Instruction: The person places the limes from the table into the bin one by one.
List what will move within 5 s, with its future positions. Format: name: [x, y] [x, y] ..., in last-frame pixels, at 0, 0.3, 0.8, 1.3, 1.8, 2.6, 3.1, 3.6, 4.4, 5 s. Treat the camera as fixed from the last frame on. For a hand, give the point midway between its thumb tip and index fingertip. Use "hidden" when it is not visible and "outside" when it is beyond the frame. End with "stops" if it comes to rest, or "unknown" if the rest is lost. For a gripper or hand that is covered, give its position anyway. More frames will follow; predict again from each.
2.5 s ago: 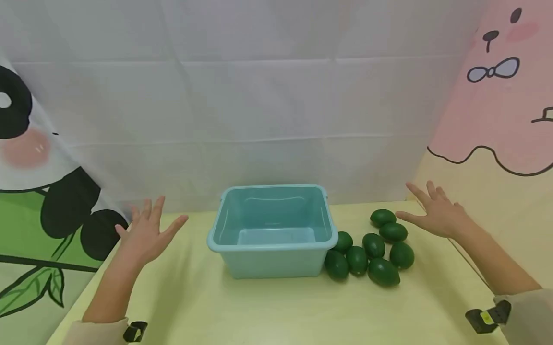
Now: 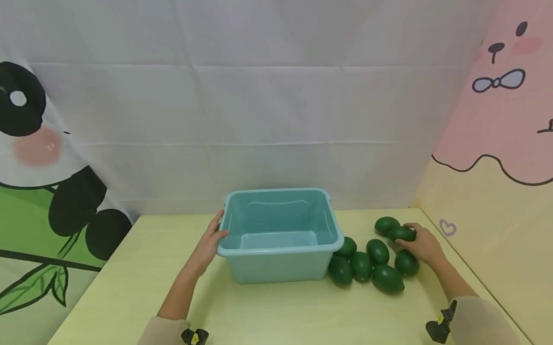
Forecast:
green lime: [402, 235] [406, 229] [405, 226] [402, 218] [392, 212] [376, 202] [364, 194] [352, 191] [323, 196] [305, 202]
right hand: [391, 232] [393, 228] [393, 223] [391, 215] [381, 208] [366, 199] [354, 192] [343, 189] [313, 194] [295, 200]

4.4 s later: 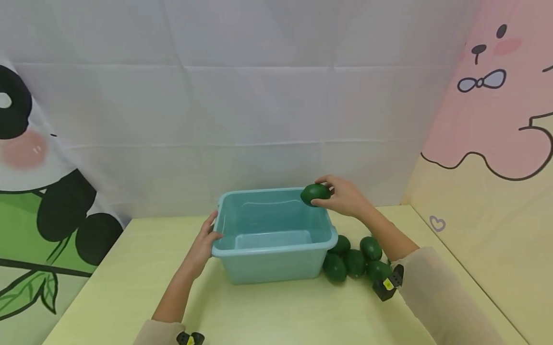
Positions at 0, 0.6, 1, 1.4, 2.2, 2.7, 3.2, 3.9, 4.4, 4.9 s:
green lime: [316, 195] [299, 201] [289, 207] [284, 211] [298, 243] [298, 243] [298, 243] hidden hidden hidden
right hand: [306, 193] [289, 199] [278, 205] [274, 209] [274, 209] [277, 206] [286, 199] [311, 193] [331, 193] [347, 196]

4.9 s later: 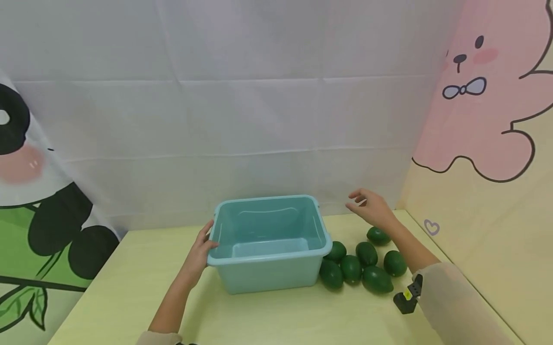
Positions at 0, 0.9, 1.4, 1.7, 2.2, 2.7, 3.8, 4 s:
right hand: [340, 201] [363, 208] [371, 214] [373, 220] [377, 232] [378, 242] [378, 254] [378, 255]

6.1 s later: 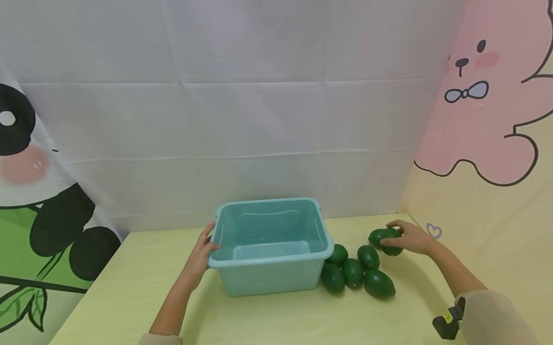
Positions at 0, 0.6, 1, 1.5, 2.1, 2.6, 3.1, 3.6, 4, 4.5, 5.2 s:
green lime: [391, 241] [388, 237] [385, 232] [382, 227] [375, 219] [368, 215] [359, 212] [347, 210] [337, 209] [324, 210] [312, 213]
right hand: [375, 234] [372, 230] [369, 224] [366, 219] [359, 213] [352, 209] [343, 205] [332, 204] [322, 203] [308, 203] [296, 207]

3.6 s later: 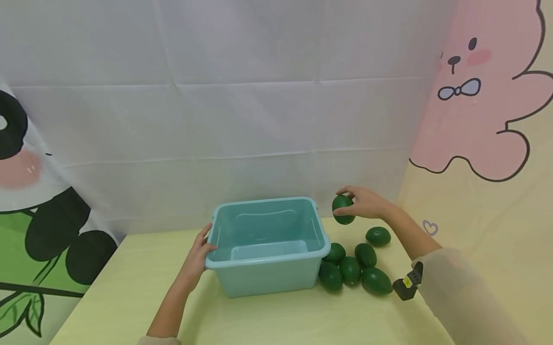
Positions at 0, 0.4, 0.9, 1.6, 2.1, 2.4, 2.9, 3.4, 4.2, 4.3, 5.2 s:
green lime: [343, 209] [333, 208] [320, 210] [307, 213] [298, 219] [291, 226] [285, 233] hidden hidden hidden hidden
right hand: [328, 203] [318, 202] [304, 203] [292, 207] [282, 213] [275, 220] [271, 222] [274, 217] [288, 209] [290, 207] [315, 199]

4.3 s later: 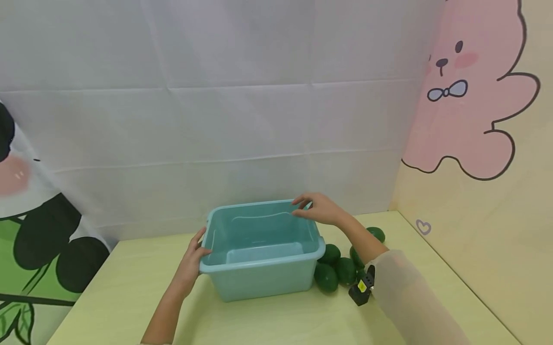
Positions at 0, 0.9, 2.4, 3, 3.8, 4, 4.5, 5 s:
right hand: [285, 210] [309, 201] [356, 211] [364, 219] [369, 230] stops

